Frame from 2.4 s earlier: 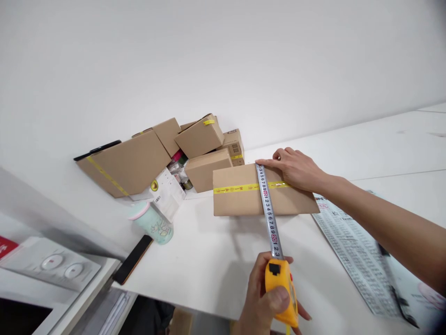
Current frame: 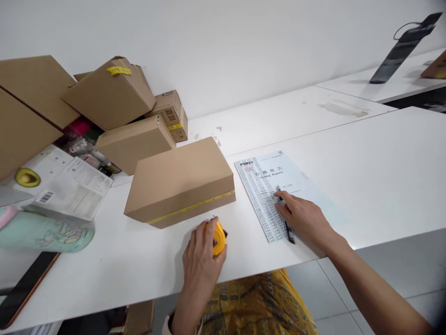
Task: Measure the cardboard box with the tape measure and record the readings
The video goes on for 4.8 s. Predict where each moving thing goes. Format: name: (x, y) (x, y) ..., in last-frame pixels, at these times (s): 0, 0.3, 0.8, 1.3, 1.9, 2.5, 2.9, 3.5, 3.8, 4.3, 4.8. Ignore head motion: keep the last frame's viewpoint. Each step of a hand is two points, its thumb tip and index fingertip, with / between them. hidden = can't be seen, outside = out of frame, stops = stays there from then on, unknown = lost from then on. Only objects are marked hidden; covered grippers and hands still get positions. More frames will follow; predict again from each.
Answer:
yellow tape measure: (218, 238) (212, 227) (206, 229) stops
black and clear pen: (286, 217) (330, 217) (329, 220) (330, 199) (330, 201) (327, 202) (331, 202) stops
left hand: (215, 241)/(216, 218) (218, 231)/(214, 214) (314, 266)/(303, 227) (301, 255)/(300, 226) stops
right hand: (277, 201)/(275, 197) (320, 201)/(307, 193) (289, 202)/(285, 201) (287, 205)/(299, 214) (285, 205)/(298, 214) (287, 206)/(299, 216) stops

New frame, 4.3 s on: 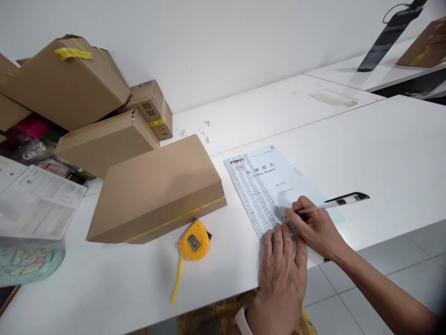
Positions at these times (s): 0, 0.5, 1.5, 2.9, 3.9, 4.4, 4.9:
yellow tape measure: (194, 242) (194, 242) (194, 242) (198, 240) (17, 266) (59, 216) (74, 208)
black and clear pen: (329, 204) (329, 205) (333, 201) (279, 230) stops
left hand: (300, 262)/(297, 232) (300, 263)/(297, 232) (300, 264)/(297, 234) (205, 239)/(192, 223) (7, 250)/(46, 228) (53, 198)/(81, 195) (76, 187)/(92, 187)
right hand: (285, 210)/(296, 218) (285, 211)/(296, 217) (288, 209)/(299, 217) (297, 203)/(291, 185) (268, 145)/(276, 152) (202, 151)/(208, 153) (199, 150)/(208, 159)

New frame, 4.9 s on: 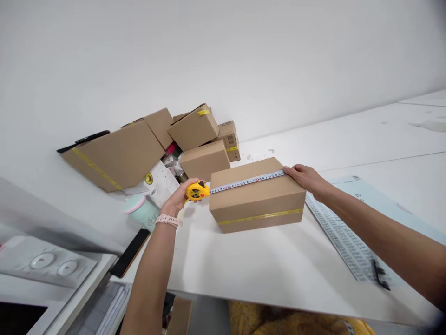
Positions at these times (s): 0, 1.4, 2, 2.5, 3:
plain cardboard box with yellow tape stripe: (256, 195) (256, 195) (256, 195) (268, 199) (272, 186)
yellow tape measure: (197, 192) (287, 238) (277, 255) (219, 248) (280, 279)
left hand: (202, 179)/(204, 182) (270, 214)/(289, 223) (269, 246)/(271, 233) (214, 237)/(216, 225) (281, 302)/(279, 255)
right hand: (282, 167)/(287, 176) (247, 164)/(254, 167) (259, 143)/(256, 152) (301, 177)/(294, 170) (290, 150)/(281, 153)

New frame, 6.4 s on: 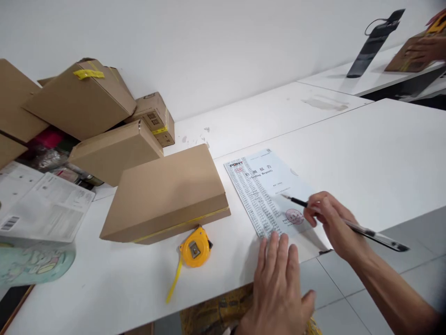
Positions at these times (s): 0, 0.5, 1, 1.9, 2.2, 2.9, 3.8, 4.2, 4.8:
black and clear pen: (297, 211) (322, 205) (323, 209) (320, 209) (323, 208) stops
left hand: (304, 285)/(291, 246) (293, 256)/(287, 231) stops

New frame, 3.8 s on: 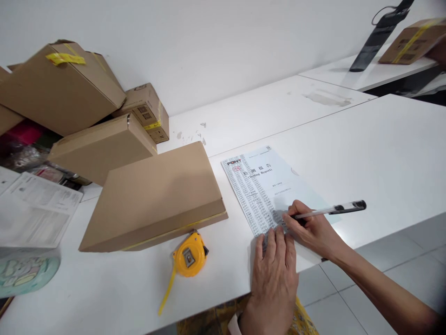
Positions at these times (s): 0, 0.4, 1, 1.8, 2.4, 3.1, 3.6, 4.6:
yellow tape measure: (190, 256) (190, 256) (190, 256) (190, 256) (190, 256) (201, 272) (133, 291) hidden
black and clear pen: (325, 211) (326, 211) (328, 210) (329, 208) (345, 217) (284, 251) stops
left hand: (292, 262)/(288, 233) (291, 261)/(288, 234) (290, 260)/(288, 234) (291, 260)/(288, 235) (296, 266)/(290, 238) (204, 280)/(190, 247) (109, 305)/(123, 249) unknown
right hand: (281, 214)/(294, 225) (281, 214)/(295, 223) (284, 213)/(296, 223) (284, 212)/(296, 222) (290, 204)/(293, 208) (265, 243)/(256, 233) (244, 215)/(239, 236) (196, 159)/(203, 171)

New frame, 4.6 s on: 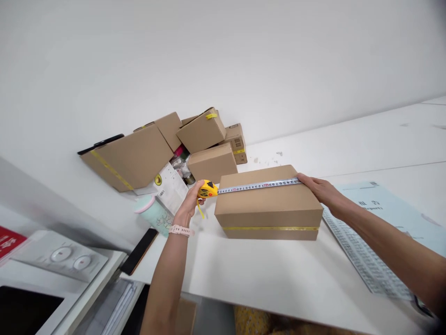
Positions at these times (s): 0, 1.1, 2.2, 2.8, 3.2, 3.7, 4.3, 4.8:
plain cardboard box with yellow tape stripe: (268, 203) (268, 203) (268, 203) (286, 203) (282, 200) (281, 200) (281, 200) (271, 203)
yellow tape measure: hidden (266, 230) (215, 248) (231, 254) (307, 294) (314, 291) (315, 295) outside
right hand: (295, 175)/(296, 187) (262, 160)/(261, 165) (325, 170)/(314, 174) (313, 167)/(311, 166) (308, 167)/(287, 159) (296, 168)/(275, 166) (298, 168)/(279, 161) (344, 219)/(324, 208)

